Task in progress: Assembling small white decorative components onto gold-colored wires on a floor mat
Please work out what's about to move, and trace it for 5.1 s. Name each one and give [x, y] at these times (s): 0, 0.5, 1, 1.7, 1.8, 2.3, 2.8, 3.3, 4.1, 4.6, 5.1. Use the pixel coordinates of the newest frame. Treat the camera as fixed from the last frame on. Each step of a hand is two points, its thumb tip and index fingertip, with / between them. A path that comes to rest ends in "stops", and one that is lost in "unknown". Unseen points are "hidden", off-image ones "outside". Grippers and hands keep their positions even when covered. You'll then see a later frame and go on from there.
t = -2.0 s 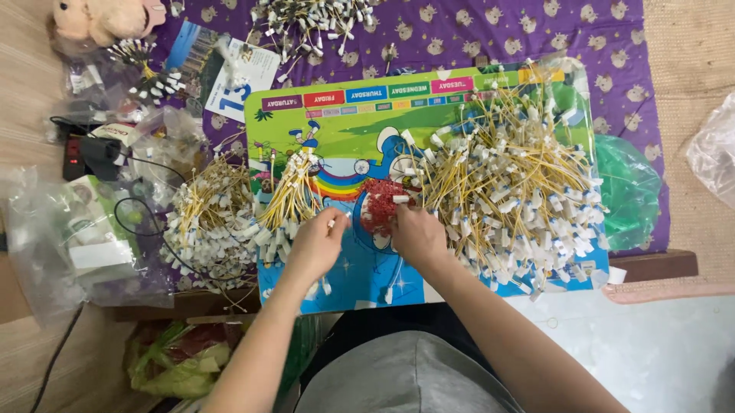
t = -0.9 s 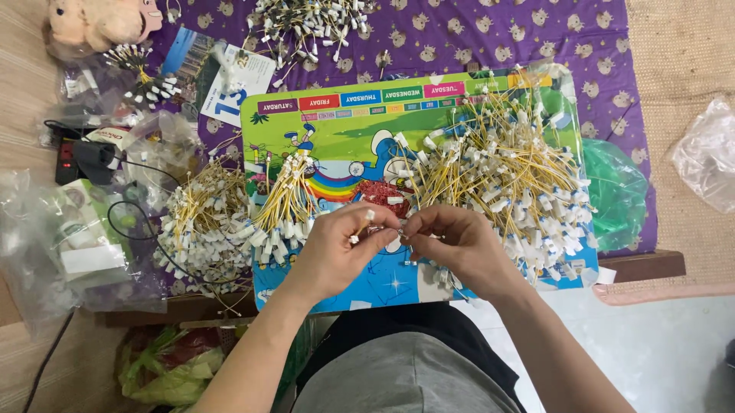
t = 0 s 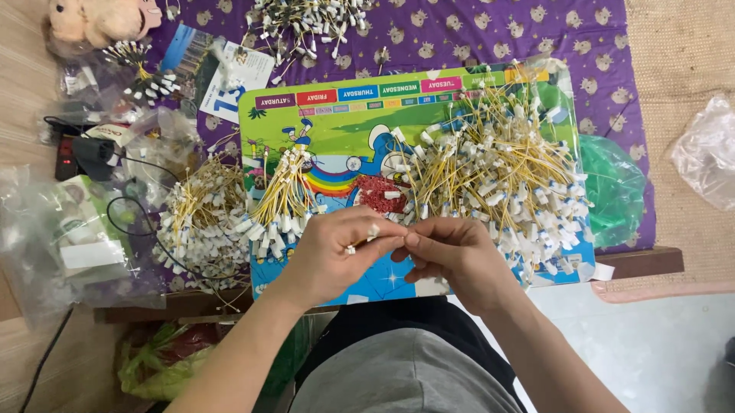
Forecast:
small bunch of gold wires with white tips: [362, 240] [368, 231] [313, 177] [350, 186] [339, 179] [336, 180] [390, 202] [385, 209] [370, 198] [368, 214] [368, 213]
gold wire with white ends: hidden hidden hidden hidden hidden [525, 148] [430, 209] [420, 215] [409, 221] stops
left hand: [400, 237]/[409, 236] [386, 248]/[390, 247] [324, 191]/[324, 191] [359, 198]/[356, 193] [365, 196]/[364, 190] [376, 193]/[378, 189] [421, 206]/[426, 197] [412, 210]/[414, 216] [406, 224]/[411, 213] [403, 221]/[407, 220] [415, 221]/[406, 222]
right hand: [404, 240]/[396, 242] [423, 228]/[418, 225] [495, 179]/[491, 174] [482, 142]/[479, 137] [479, 148]/[479, 146] [553, 147]/[548, 139] [437, 211]/[444, 188] [423, 212]/[414, 214] [410, 224]/[403, 221] stops

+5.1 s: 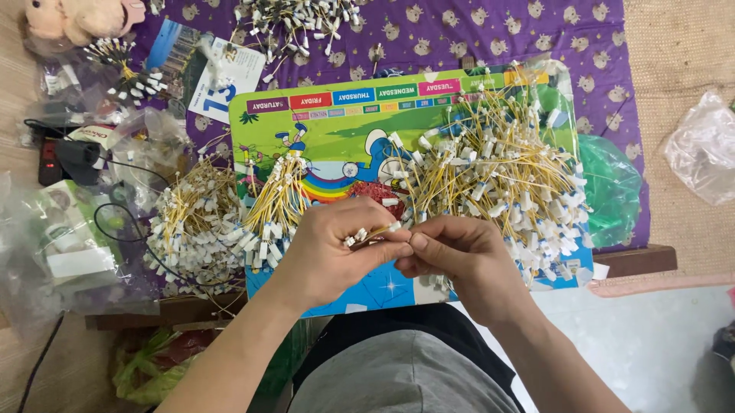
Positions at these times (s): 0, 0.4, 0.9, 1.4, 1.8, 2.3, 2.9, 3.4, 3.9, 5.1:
small bunch of gold wires with white tips: [365, 236] [362, 232] [367, 223] [292, 207] [351, 199] [368, 210] [363, 229] [367, 234] [359, 214] [349, 197]
gold wire with white ends: [411, 240] [410, 240] [398, 249] hidden hidden hidden hidden hidden hidden hidden
gold wire with white ends: hidden hidden hidden hidden [568, 169] [399, 210] [407, 227] [406, 227] [394, 239] hidden
left hand: [414, 244]/[405, 246] [406, 242]/[408, 238] [399, 252]/[401, 241] [307, 190]/[319, 194] [344, 199]/[345, 208] [392, 205]/[398, 204] [400, 228]/[409, 220] [396, 229]/[407, 223] [393, 241]/[402, 229] [338, 203]/[339, 206]
right hand: [414, 239]/[403, 243] [417, 240]/[407, 244] [402, 249]/[395, 247] [498, 175]/[500, 171] [597, 172]/[603, 162] [401, 213]/[392, 219] [409, 224]/[404, 208] [407, 226]/[401, 232] [395, 236]/[392, 235] [677, 147]/[668, 138]

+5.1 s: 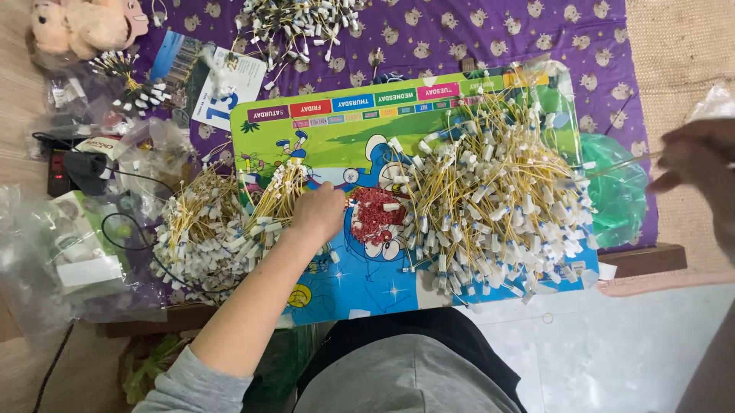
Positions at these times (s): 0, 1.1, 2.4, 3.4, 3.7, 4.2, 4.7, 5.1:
small bunch of gold wires with white tips: [347, 203] [350, 232] [339, 239] [349, 194] [346, 193] [379, 197] [360, 223] [361, 234]
gold wire with white ends: [626, 163] [389, 228] [382, 253] hidden hidden hidden hidden hidden
gold wire with white ends: hidden hidden hidden hidden [537, 154] [404, 207] [409, 215] [407, 228]
left hand: [335, 210]/[336, 212] [380, 227]/[382, 224] [373, 262]/[379, 256] [343, 202]/[342, 201] [334, 202]/[340, 191] [395, 197]/[393, 198] [401, 217]/[409, 215] [395, 230]/[408, 222]
right hand: [673, 147]/[663, 139] [386, 229]/[378, 237] [387, 251]/[380, 252] [499, 179]/[496, 171] [547, 131]/[541, 119] [408, 203]/[397, 216] [408, 218]/[402, 223] [411, 229]/[409, 200]

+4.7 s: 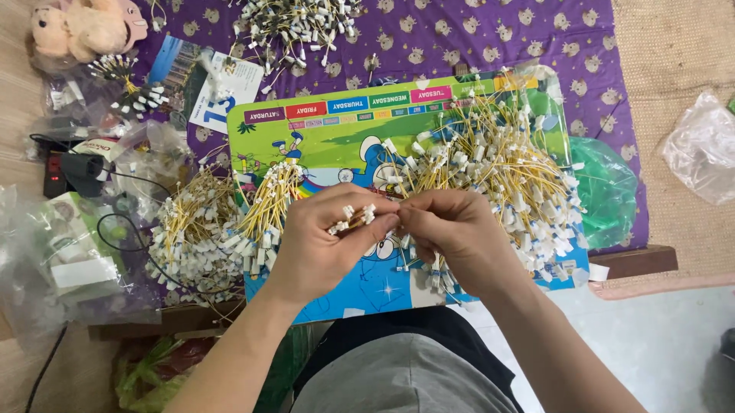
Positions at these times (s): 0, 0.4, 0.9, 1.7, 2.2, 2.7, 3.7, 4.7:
small bunch of gold wires with white tips: [353, 219] [353, 230] [358, 249] [359, 232] [312, 196] [355, 201] [373, 235] [367, 246]
gold wire with white ends: [401, 212] [398, 225] [402, 240] [384, 250] hidden hidden hidden hidden
gold wire with white ends: hidden hidden hidden hidden hidden [475, 216] [405, 223] [397, 233]
left hand: [393, 213]/[400, 212] [387, 226]/[399, 219] [381, 240]/[401, 228] [386, 256]/[388, 246] [332, 204]/[326, 208] [351, 214]/[345, 209] [390, 232]/[397, 222] [382, 240]/[398, 232]
right hand: [401, 216]/[394, 221] [402, 226]/[401, 198] [395, 230]/[383, 236] [385, 245]/[376, 247] [506, 192]/[508, 190] [481, 208]/[476, 205] [411, 222]/[398, 220] [398, 232]/[393, 241]

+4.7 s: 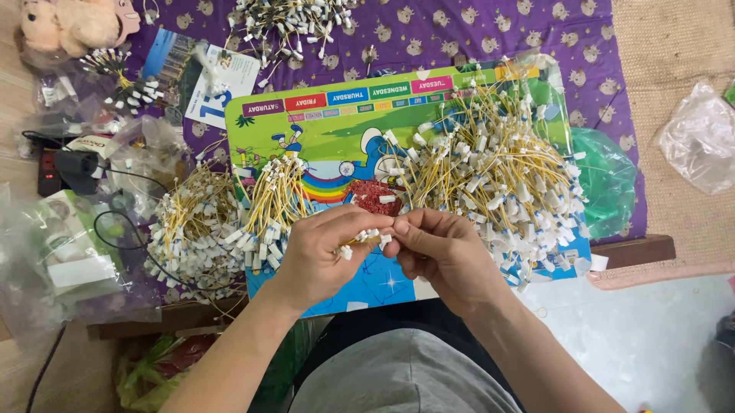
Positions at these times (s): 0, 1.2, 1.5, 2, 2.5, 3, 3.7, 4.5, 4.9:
small bunch of gold wires with white tips: [365, 240] [353, 219] [365, 223] [260, 154] [347, 176] [351, 168] [363, 199] [376, 212] [377, 211]
gold wire with white ends: hidden hidden hidden hidden [526, 131] [596, 123] [399, 191] [408, 208] [410, 207]
left hand: [381, 234]/[397, 225] [378, 241]/[387, 222] [389, 247]/[396, 220] [280, 145]/[301, 158] [343, 189]/[345, 184] [358, 183]/[353, 176] [390, 203]/[392, 197] [396, 220]/[403, 207] [400, 219]/[405, 204]
right hand: [396, 225]/[392, 235] [392, 233]/[390, 246] [391, 234]/[391, 244] [513, 124]/[513, 121] [534, 126]/[537, 118] [601, 131]/[610, 112] [403, 193]/[395, 206] [519, 201]/[497, 168] [622, 233]/[575, 213]

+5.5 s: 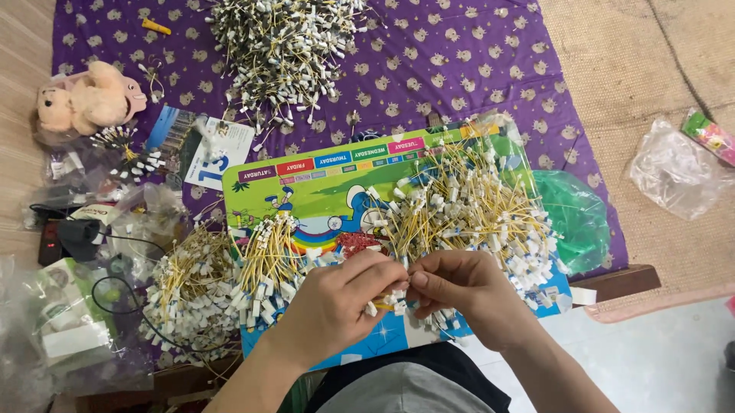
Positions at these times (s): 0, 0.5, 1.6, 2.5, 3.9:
small bunch of gold wires with white tips: [386, 303] [390, 309] [369, 282] [331, 227] [344, 216]
gold wire with white ends: [410, 280] [409, 285] [394, 294] hidden hidden
gold wire with white ends: hidden hidden hidden [566, 201] [377, 236]
left hand: [384, 293]/[403, 275] [373, 293]/[396, 277] [391, 292]/[402, 277] [321, 242]/[327, 239] [373, 239]/[370, 239]
right hand: [416, 279]/[407, 284] [412, 284]/[408, 289] [395, 295]/[389, 303] [577, 175]/[583, 159] [381, 237]/[368, 244]

